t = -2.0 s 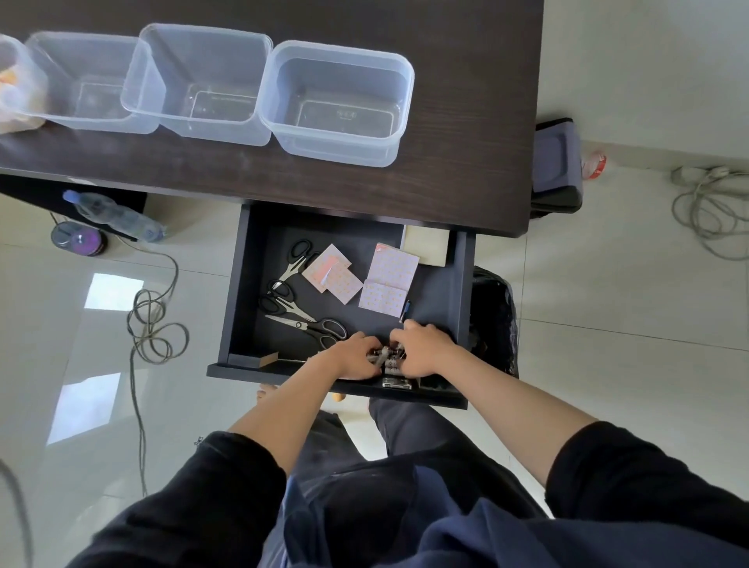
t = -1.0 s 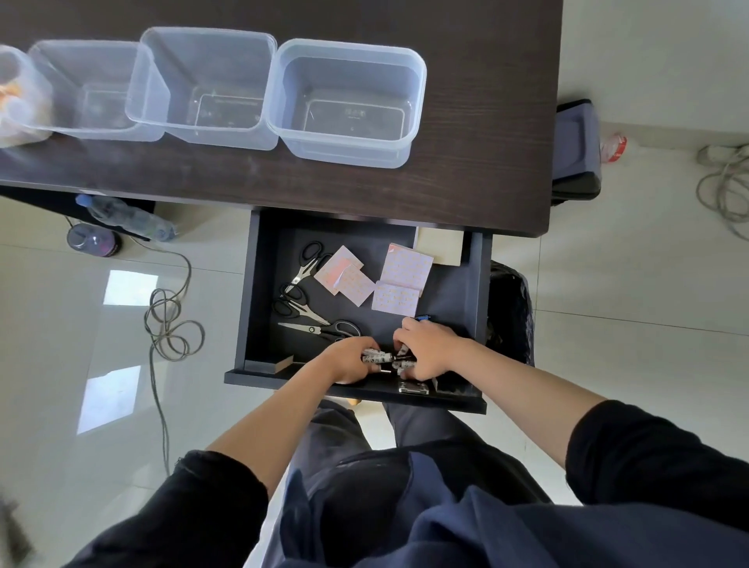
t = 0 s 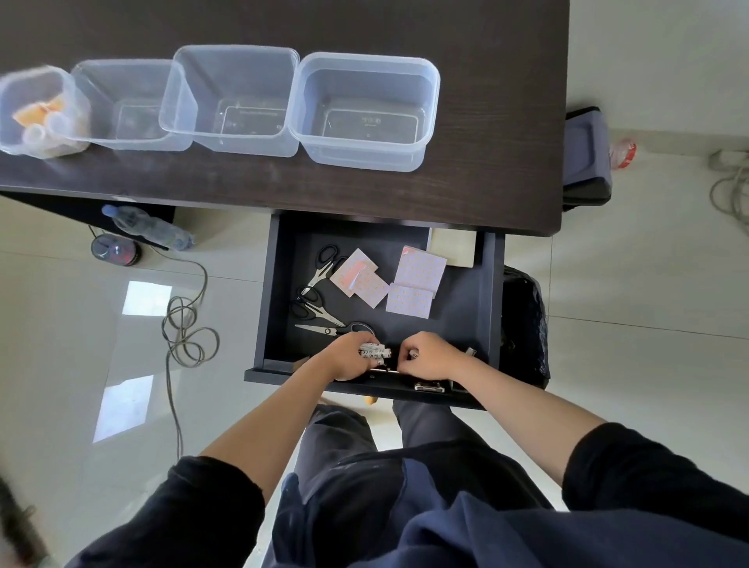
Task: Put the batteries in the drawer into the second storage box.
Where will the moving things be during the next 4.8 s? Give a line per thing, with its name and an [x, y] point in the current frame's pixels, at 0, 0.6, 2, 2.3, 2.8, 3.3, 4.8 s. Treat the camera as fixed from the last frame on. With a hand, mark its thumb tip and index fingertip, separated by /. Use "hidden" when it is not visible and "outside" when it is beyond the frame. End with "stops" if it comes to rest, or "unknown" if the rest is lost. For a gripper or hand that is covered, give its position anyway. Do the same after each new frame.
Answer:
bunch of white batteries: [373, 351] [318, 290] [117, 123] stops
handful of white batteries: [412, 353] [359, 272] [173, 119] [173, 119] [173, 119] hidden hidden
bunch of dark batteries: hidden [431, 357] [431, 357] [431, 357] [431, 357] [420, 346] [399, 356]
left hand: [375, 362]/[377, 348] [321, 297]/[328, 283] [87, 101]/[100, 62] [123, 155]/[133, 135] [326, 310]/[334, 298] [362, 359]/[365, 345] [381, 366]/[382, 356]
right hand: [402, 367]/[401, 370] [354, 279]/[339, 274] [117, 79]/[105, 65] [135, 134]/[126, 125] [385, 313]/[387, 304] [427, 346]/[416, 340] [386, 372]/[395, 357]

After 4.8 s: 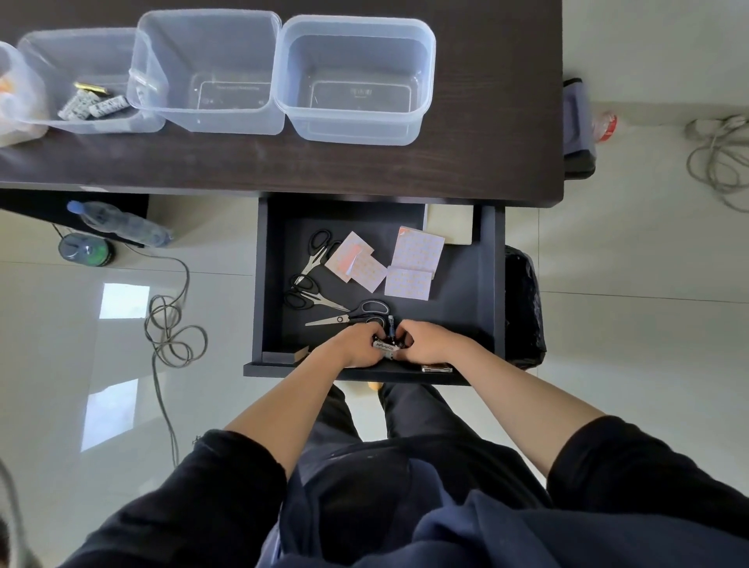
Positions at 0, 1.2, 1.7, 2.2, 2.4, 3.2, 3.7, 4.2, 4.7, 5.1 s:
bunch of gray batteries: [384, 348] [354, 301] [129, 139] [48, 72] [64, 86] hidden hidden hidden hidden hidden
bunch of dark batteries: [400, 341] [382, 287] [100, 84] outside outside hidden hidden hidden hidden hidden
large black and gray scissors: [352, 317] [352, 317] [352, 317] [352, 317] [352, 317] [352, 317] [352, 317] [352, 317] [362, 330] [366, 320]
left hand: [384, 352]/[383, 342] [356, 313]/[350, 316] [131, 151]/[138, 164] [36, 87]/[54, 93] [47, 91]/[72, 78] [151, 179]/[164, 162] [343, 327]/[348, 317] [350, 341]/[343, 324] [343, 348]/[351, 351] [358, 338]/[368, 324]
right hand: [390, 357]/[397, 341] [373, 290]/[382, 306] [131, 104]/[151, 131] [27, 1]/[41, 24] [46, 42]/[52, 54] [156, 145]/[155, 141] [389, 313]/[384, 309] [407, 340]/[399, 331] [405, 339]/[393, 322] [423, 332]/[415, 317]

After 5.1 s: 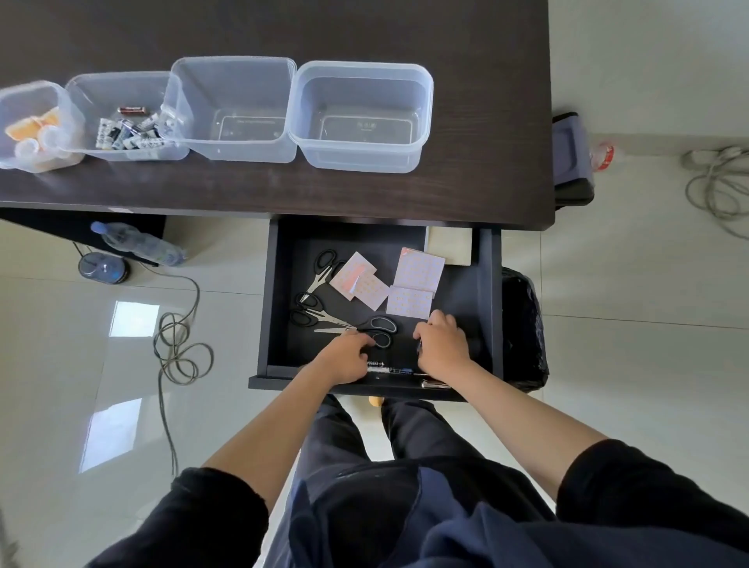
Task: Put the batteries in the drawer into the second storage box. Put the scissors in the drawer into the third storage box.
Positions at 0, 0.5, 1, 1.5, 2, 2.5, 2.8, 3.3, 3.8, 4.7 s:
white battery: [378, 369] [379, 370] [380, 371] [380, 369] [346, 317] [127, 138] [101, 98] hidden hidden hidden
black and blue batteries: [403, 371] [403, 371] [403, 371] [395, 370] [364, 321] [132, 149] [107, 100] hidden hidden hidden
left hand: [360, 354]/[371, 341] [381, 369]/[390, 370] [375, 370]/[382, 369] [373, 370]/[380, 366] [340, 317]/[346, 311] [110, 139]/[116, 133] [81, 96]/[92, 87] [75, 96]/[95, 78] [190, 204]/[205, 202] [347, 299]/[341, 267]
right hand: [424, 349]/[416, 335] [426, 368]/[431, 362] [411, 373]/[404, 362] [407, 374]/[395, 372] [370, 327]/[365, 324] [128, 157]/[124, 151] [106, 102]/[93, 96] [125, 97]/[115, 95] [207, 196]/[198, 187] [421, 284]/[432, 250]

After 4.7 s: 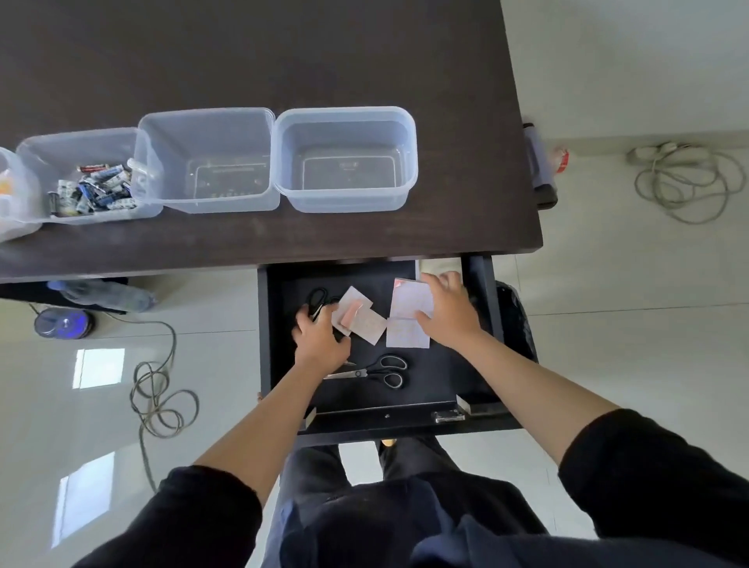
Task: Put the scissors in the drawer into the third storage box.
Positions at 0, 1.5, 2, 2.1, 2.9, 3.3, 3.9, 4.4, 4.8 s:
small black scissors: [316, 307] [344, 353] [332, 351] [327, 350] [331, 335] [325, 278] [254, 150] [283, 184] [262, 192]
small black scissors: hidden [338, 373] [328, 371] [324, 372] [315, 361] [297, 302] [192, 143] hidden hidden
large black and gray scissors: [371, 372] [371, 372] [371, 372] [370, 378] [378, 360] [382, 313] [317, 223] [274, 200] [221, 155]
yellow sticky note pad: [441, 269] [431, 314] [435, 324] [435, 324] [435, 324] [435, 324] [435, 324] [435, 324] hidden
green sticky note pad with white back: [411, 299] [420, 349] [435, 358] stops
white-backed sticky note pad: [407, 333] [432, 388] stops
small pink sticky note pads: [358, 316] [358, 316] [383, 346] [381, 351] stops
left hand: [346, 337]/[334, 305] [344, 377]/[341, 364] [333, 378]/[331, 366] [331, 380]/[328, 367] [324, 371]/[315, 350] [301, 312]/[297, 294] [189, 156]/[197, 146] [228, 169]/[232, 135] [185, 203]/[155, 111]
right hand: [418, 313]/[424, 277] [419, 351]/[409, 307] [383, 374]/[381, 375] [379, 390]/[373, 383] [372, 374]/[381, 366] [372, 329]/[374, 318] [312, 242]/[297, 224] [256, 211]/[252, 193] [208, 153]/[214, 141]

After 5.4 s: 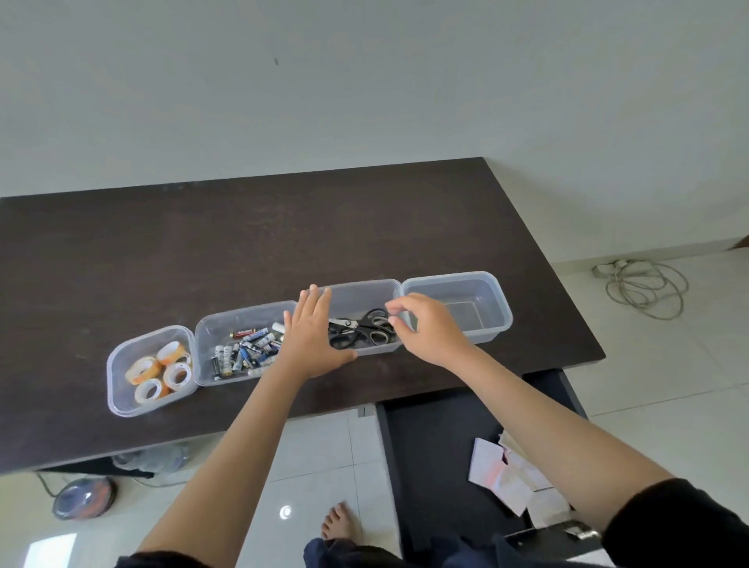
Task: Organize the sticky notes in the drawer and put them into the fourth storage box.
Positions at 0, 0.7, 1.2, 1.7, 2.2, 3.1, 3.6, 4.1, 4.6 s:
yellow sticky note pad: hidden [523, 436] [522, 443] [524, 457] [485, 486] [491, 448] [497, 451] [502, 451] [499, 465]
green sticky note pad with white back: [516, 396] [516, 396] [516, 396] [516, 396] [510, 408] [540, 458] [509, 424] [507, 444] [500, 459]
small pink sticky note pads: [499, 474] [509, 475] [507, 479] [508, 493] stops
left hand: [356, 348]/[326, 285] [509, 465]/[499, 443] [505, 466]/[495, 448] [514, 470]/[518, 455] [483, 498]/[475, 484] [486, 471]/[482, 446] [490, 476]/[487, 437] [500, 483]/[483, 425] [499, 471]/[485, 446]
right hand: [392, 315]/[387, 304] [535, 442]/[528, 418] [540, 442]/[525, 421] [536, 421]/[524, 413] [508, 437]/[507, 414] [533, 417]/[536, 434] [515, 431]/[515, 402] [508, 446]/[511, 417] [506, 461]/[501, 428]

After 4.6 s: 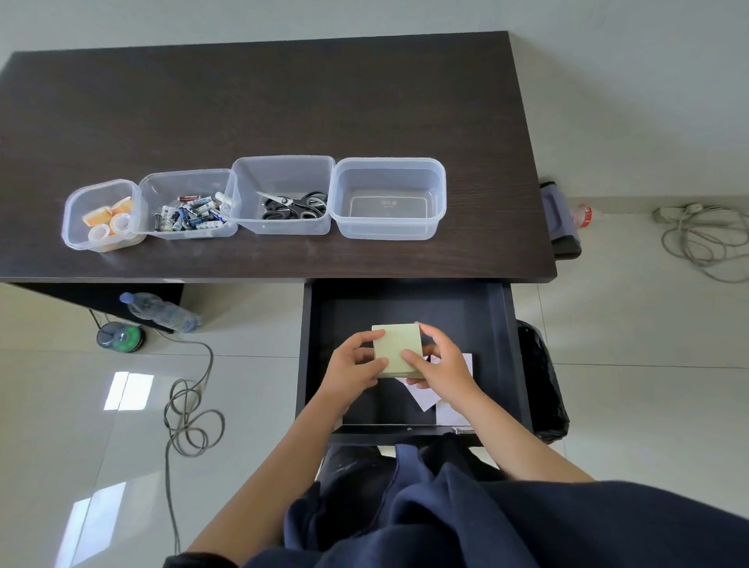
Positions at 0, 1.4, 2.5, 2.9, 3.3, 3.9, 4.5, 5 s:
yellow sticky note pad: [397, 355] [394, 359] [405, 341] [401, 342] [410, 347] [403, 340] [392, 344] [376, 347]
green sticky note pad with white back: [397, 349] [392, 353] [395, 333] [390, 334] [406, 340] [402, 335] [392, 340] [376, 343]
green sticky note pad with white back: [460, 367] [441, 331] [420, 324] [417, 325] [416, 321] [407, 327] [392, 334] [375, 338]
left hand: [389, 358]/[384, 334] [383, 372]/[377, 339] [394, 352]/[391, 317] [390, 353]/[385, 317] [401, 355]/[392, 314] [394, 358]/[378, 310] [387, 346]/[379, 325] [368, 355]/[360, 333]
right hand: [402, 352]/[414, 325] [457, 342]/[456, 330] [425, 324]/[438, 301] [420, 324]/[435, 300] [419, 320]/[433, 296] [409, 333]/[426, 300] [396, 342]/[407, 310] [383, 348]/[388, 317]

